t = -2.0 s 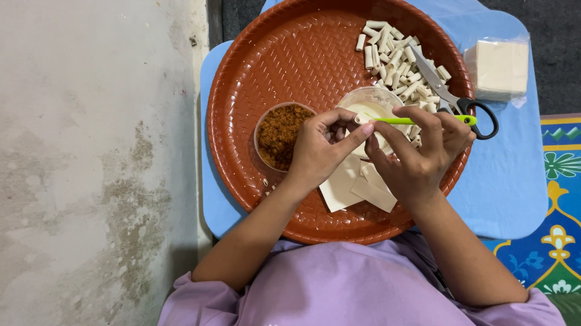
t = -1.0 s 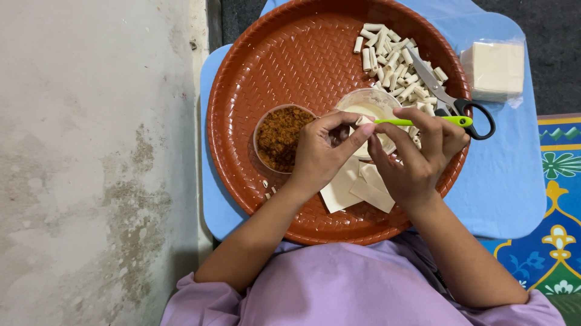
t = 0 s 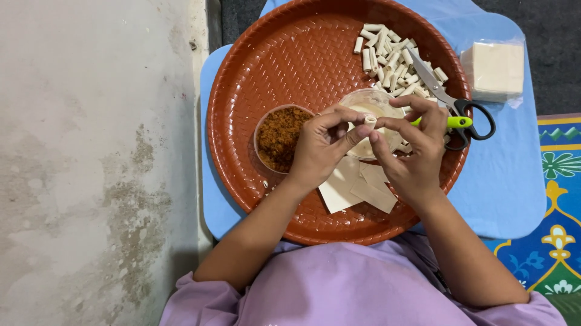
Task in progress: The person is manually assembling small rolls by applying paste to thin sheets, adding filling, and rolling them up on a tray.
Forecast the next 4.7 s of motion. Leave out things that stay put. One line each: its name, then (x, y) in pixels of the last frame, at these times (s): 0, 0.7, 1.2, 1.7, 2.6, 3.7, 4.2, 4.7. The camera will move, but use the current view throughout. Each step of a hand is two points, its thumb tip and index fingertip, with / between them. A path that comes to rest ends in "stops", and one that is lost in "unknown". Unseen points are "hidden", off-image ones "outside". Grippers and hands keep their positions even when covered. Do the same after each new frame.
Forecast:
small white pastry roll: (369, 120) (364, 120) (369, 124) (368, 123) (369, 123) (368, 126) (367, 130) (436, 66)
left hand: (369, 131)/(367, 123) (361, 126)/(359, 118) (365, 129)/(363, 118) (362, 132)/(363, 120) (367, 129)/(364, 118) (369, 129)/(366, 122) (367, 133)/(367, 128) (326, 135)/(324, 113)
right hand: (371, 127)/(374, 124) (367, 125)/(376, 112) (370, 125)/(377, 114) (374, 131)/(385, 122) (384, 128)/(383, 120) (379, 130)/(390, 109) (373, 130)/(377, 127) (443, 74)/(457, 59)

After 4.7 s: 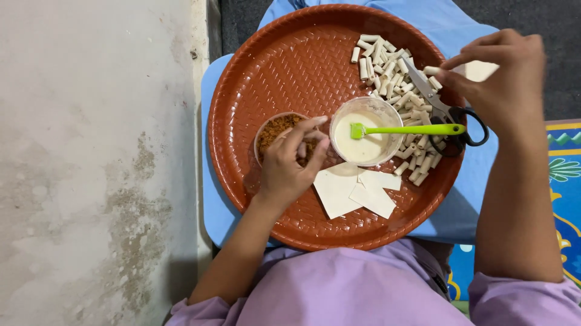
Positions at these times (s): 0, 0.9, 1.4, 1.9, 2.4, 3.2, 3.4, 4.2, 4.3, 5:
black-handled scissors: (442, 107) (466, 101) (438, 187) (376, 223) (374, 220) (368, 214) (364, 209) (358, 209) stops
small white pastry wrapper piece: (373, 199) (373, 199) (373, 199) (373, 199) (368, 196) (322, 183) (311, 145) (265, 146) (266, 145) (277, 140)
left hand: (325, 140)/(323, 118) (305, 134)/(300, 116) (315, 141)/(309, 124) (337, 164)/(338, 158) (350, 189)/(352, 181) (330, 185)/(331, 181) (298, 163)/(298, 151) (271, 155)/(263, 148) (271, 155)/(263, 149) (280, 150)/(278, 141)
right hand: (440, 79)/(453, 64) (511, 94)/(509, 91) (488, 178)/(486, 180) (406, 209)/(404, 201) (394, 199)/(395, 189) (391, 208)/(391, 192) (384, 198)/(388, 189) (310, 151)/(317, 145) (310, 147)/(316, 143) (298, 144)/(297, 139)

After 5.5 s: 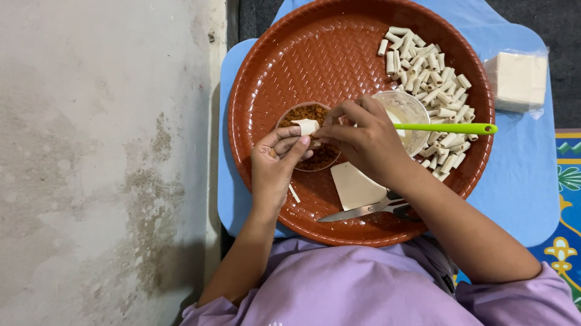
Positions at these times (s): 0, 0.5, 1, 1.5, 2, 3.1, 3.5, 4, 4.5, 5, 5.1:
small white pastry wrapper piece: (307, 127) (309, 127) (311, 129) (310, 133) (311, 135) (308, 135) (310, 136) stops
left hand: (306, 138)/(302, 131) (309, 137)/(304, 132) (307, 138)/(303, 134) (311, 140)/(297, 132) (307, 139)/(299, 136) (309, 140)/(298, 133) (309, 141)/(299, 134) (306, 140)/(300, 129) (318, 146)/(308, 133) (308, 136)/(300, 131) (307, 136)/(301, 130)
right hand: (320, 133)/(321, 132) (325, 136)/(324, 134) (324, 138)/(325, 133) (321, 139)/(326, 135) (334, 134)/(325, 131) (340, 130)/(329, 135) (321, 137)/(332, 146) (320, 137)/(329, 143) (323, 142)/(328, 140) (323, 131)/(336, 144) (327, 130)/(329, 141)

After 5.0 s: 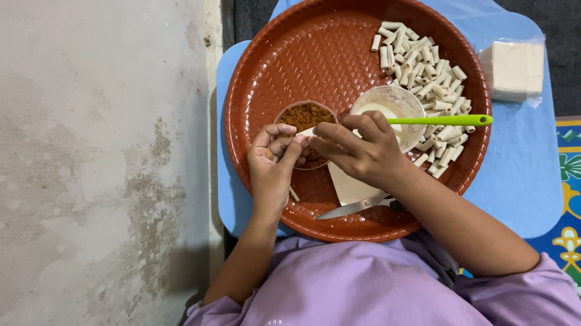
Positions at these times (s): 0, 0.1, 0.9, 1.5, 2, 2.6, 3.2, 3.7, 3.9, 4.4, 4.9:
left hand: (302, 135)/(293, 130) (300, 135)/(294, 129) (300, 137)/(293, 127) (293, 132)/(283, 124) (295, 134)/(290, 127) (297, 134)/(289, 122) (303, 140)/(291, 126) (296, 136)/(288, 121) (302, 138)/(288, 118) (301, 139)/(284, 116) (302, 138)/(281, 114)
right hand: (316, 129)/(330, 142) (319, 128)/(322, 139) (321, 134)/(321, 141) (324, 127)/(317, 131) (316, 130)/(321, 141) (315, 136)/(316, 138) (318, 136)/(321, 138) (319, 131)/(315, 137) (328, 130)/(313, 134) (324, 133)/(315, 136) (320, 132)/(310, 127)

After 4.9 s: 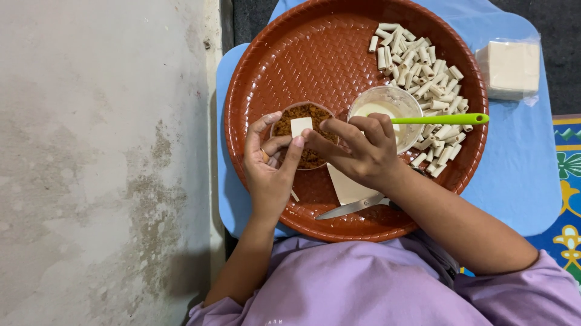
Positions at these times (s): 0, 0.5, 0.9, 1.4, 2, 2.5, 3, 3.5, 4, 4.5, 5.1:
small white pastry wrapper piece: (301, 128) (305, 132) (305, 131) (336, 125) (359, 108) stops
green silicone brush: (430, 120) (430, 120) (430, 120) (422, 119) (432, 132) (437, 144) (433, 142) (436, 150) (442, 148) (440, 146) (433, 154)
left hand: (299, 140)/(278, 116) (305, 143)/(282, 115) (304, 137)/(278, 115) (333, 128)/(311, 99) (353, 114)/(345, 82) (358, 121)/(354, 89) stops
right hand: (317, 134)/(307, 128) (316, 133)/(319, 135) (322, 135)/(322, 119) (433, 132)/(464, 115) (437, 128)/(433, 127) (460, 160)/(459, 149) (451, 152)/(451, 146) (449, 162)/(439, 150) (462, 163)/(450, 148) (464, 163)/(449, 148) (447, 163)/(436, 153)

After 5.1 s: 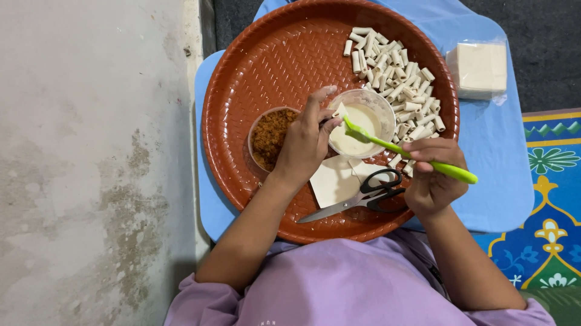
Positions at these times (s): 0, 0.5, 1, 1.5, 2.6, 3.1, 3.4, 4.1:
small white pastry wrapper piece: (340, 112) (341, 113) (343, 115) (346, 117) (353, 130) (354, 127) stops
green silicone brush: (408, 154) (415, 149) (413, 134) (412, 119) (407, 123) stops
left hand: (338, 119)/(332, 88) (337, 119)/(332, 91) (340, 120)/(344, 99) (342, 125)/(350, 96) (347, 128)/(332, 103) (350, 133)/(330, 97) stops
right hand: (421, 162)/(412, 153) (433, 158)/(422, 148) (421, 131)/(414, 126) (413, 120)/(452, 93) (358, 130)/(358, 140) (369, 123)/(370, 136) (368, 124)/(364, 134) (365, 126)/(370, 130)

